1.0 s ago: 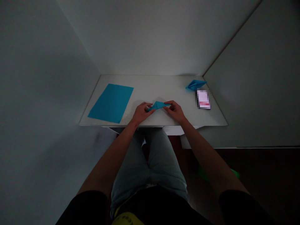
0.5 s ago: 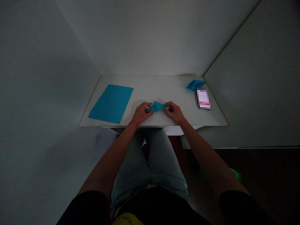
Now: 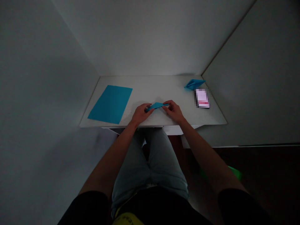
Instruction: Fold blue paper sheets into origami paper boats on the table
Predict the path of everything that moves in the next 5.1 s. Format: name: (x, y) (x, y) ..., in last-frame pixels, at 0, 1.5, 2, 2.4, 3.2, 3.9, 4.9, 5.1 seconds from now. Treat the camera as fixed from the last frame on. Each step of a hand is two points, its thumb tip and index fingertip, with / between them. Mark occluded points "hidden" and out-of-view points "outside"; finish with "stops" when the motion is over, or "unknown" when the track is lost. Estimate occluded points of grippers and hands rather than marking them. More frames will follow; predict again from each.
blue origami paper boat: (157, 106) (152, 104) (151, 106) (150, 108) (153, 105) (151, 107) (150, 104) (151, 104)
left hand: (152, 109)/(152, 105) (148, 108)/(148, 99) (147, 106)/(146, 106) (146, 106)/(147, 102) (150, 110)/(149, 103) (148, 103)/(148, 105) (148, 104)/(144, 108) (146, 101)/(143, 109)
right hand: (162, 107)/(163, 105) (152, 107)/(153, 101) (153, 107)/(153, 101) (154, 108)/(153, 102) (158, 104)/(157, 103) (154, 104)/(156, 106) (156, 103)/(162, 102) (158, 101)/(163, 104)

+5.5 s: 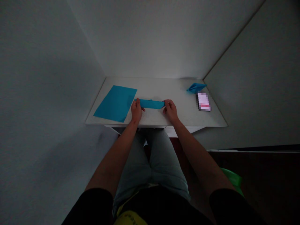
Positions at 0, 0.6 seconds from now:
blue origami paper boat: (152, 104) (157, 97)

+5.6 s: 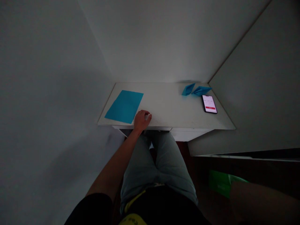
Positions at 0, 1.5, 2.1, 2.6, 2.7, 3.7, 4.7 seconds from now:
blue paper sheet: (125, 106) (124, 105) (150, 113) (159, 113) (161, 113) (160, 114) (159, 111)
left hand: (149, 114)/(149, 114) (137, 119)/(130, 111) (153, 128)/(158, 125) (148, 128)/(147, 117) (148, 117)/(148, 119) (157, 117)/(157, 111) (159, 118)/(158, 111)

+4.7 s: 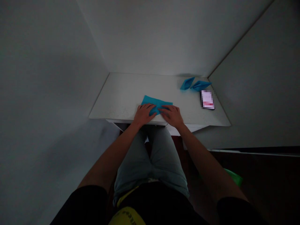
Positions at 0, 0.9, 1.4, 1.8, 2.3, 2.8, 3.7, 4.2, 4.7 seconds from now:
blue paper sheet: (156, 106) (157, 108) (158, 105) (155, 111) stops
left hand: (156, 113)/(155, 106) (150, 115)/(152, 112) (158, 112)/(156, 107) (149, 110)/(156, 110) (149, 121)/(150, 111) (149, 121)/(150, 112) (146, 112)/(147, 112) (152, 115)/(156, 111) (148, 122)/(149, 109)
right hand: (162, 112)/(159, 109) (161, 112)/(161, 108) (162, 112)/(160, 108) (161, 114)/(159, 107) (158, 117)/(159, 109) (158, 119)/(160, 109) (162, 112)/(162, 111) (163, 113)/(160, 111) (157, 123)/(159, 113)

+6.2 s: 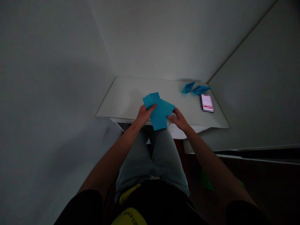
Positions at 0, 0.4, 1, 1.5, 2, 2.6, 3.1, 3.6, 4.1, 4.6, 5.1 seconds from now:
left hand: (156, 105)/(156, 104) (151, 108)/(150, 102) (150, 109)/(150, 104) (145, 106)/(146, 105) (147, 111)/(147, 109) (151, 120)/(151, 111) (148, 116)/(148, 116) (147, 114)/(150, 111) (148, 119)/(149, 119) (149, 105)/(148, 106) (146, 106)/(150, 104)
right hand: (166, 117)/(167, 109) (168, 109)/(168, 111) (164, 107)/(164, 108) (165, 111)/(168, 108) (166, 108)/(172, 108) (165, 112)/(164, 112) (167, 121)/(166, 116) (169, 116)/(166, 114) (168, 122)/(167, 120) (172, 106)/(173, 103) (172, 108)/(171, 106)

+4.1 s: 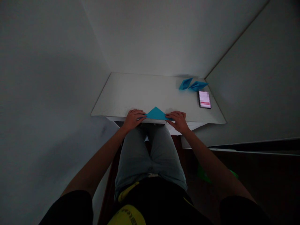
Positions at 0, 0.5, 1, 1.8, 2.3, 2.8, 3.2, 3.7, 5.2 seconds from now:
blue paper sheet: (156, 114) (159, 108) (160, 108) (158, 110) (157, 110) (157, 110) (158, 109) (158, 109) (164, 103)
left hand: (145, 118)/(146, 117) (147, 103)/(145, 104) (143, 104)/(148, 102) (147, 105)/(146, 102) (147, 105)/(146, 103) (147, 105)/(146, 103) (148, 105)/(147, 103) (149, 107)/(147, 104) (165, 111)/(161, 111)
right hand: (166, 119)/(165, 117) (170, 103)/(171, 100) (170, 105)/(169, 103) (173, 108)/(168, 106) (171, 113)/(167, 109) (168, 110)/(168, 109) (169, 107)/(169, 102) (167, 106)/(169, 104) (169, 107)/(165, 102)

